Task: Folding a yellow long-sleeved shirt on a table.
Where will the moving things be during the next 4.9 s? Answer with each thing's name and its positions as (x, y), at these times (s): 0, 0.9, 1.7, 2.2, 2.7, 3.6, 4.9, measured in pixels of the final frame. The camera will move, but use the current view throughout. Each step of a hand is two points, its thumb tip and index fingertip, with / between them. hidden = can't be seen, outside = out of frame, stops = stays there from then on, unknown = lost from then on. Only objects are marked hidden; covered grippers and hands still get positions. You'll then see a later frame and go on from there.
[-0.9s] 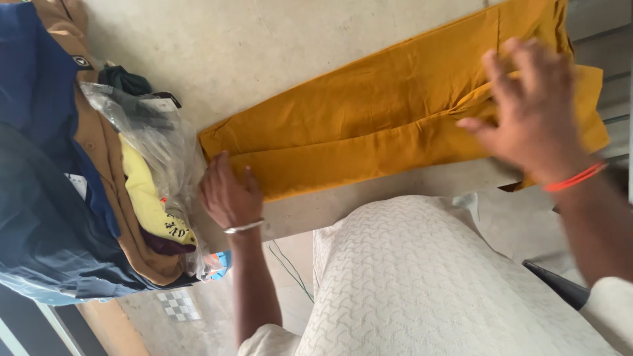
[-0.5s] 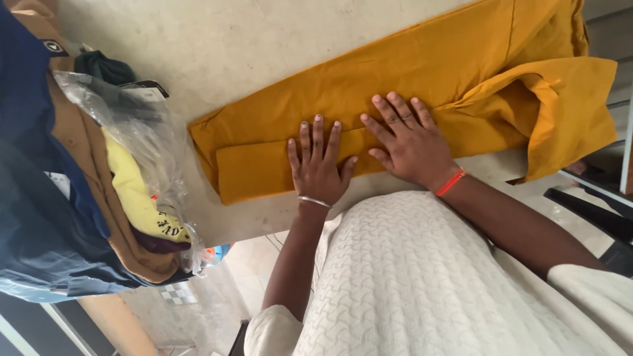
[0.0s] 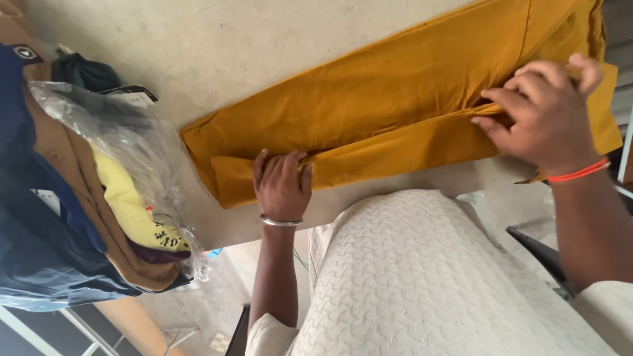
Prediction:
mustard yellow shirt: (410, 111) (396, 86) (414, 116) (417, 132) (406, 145) (396, 130) (402, 132)
left hand: (307, 164)/(302, 156) (320, 135)/(307, 109) (282, 156)/(239, 135) (339, 173)/(314, 143) (296, 184)/(257, 163) (253, 182)/(213, 170) (264, 170)/(225, 154)
right hand: (480, 117)/(493, 94) (412, 118)/(424, 70) (493, 91)/(534, 25) (411, 156)/(420, 109) (422, 159)/(444, 104) (434, 154)/(456, 107) (458, 130)/(523, 92)

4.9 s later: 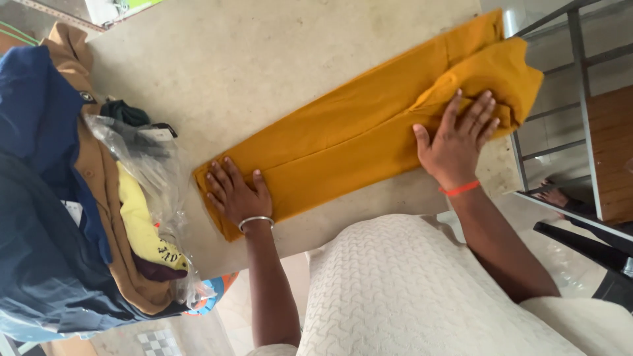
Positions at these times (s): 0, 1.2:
mustard yellow shirt: (371, 131) (332, 124)
left hand: (257, 172)/(224, 158) (260, 220)/(226, 219)
right hand: (416, 125)/(462, 92) (488, 17)/outside

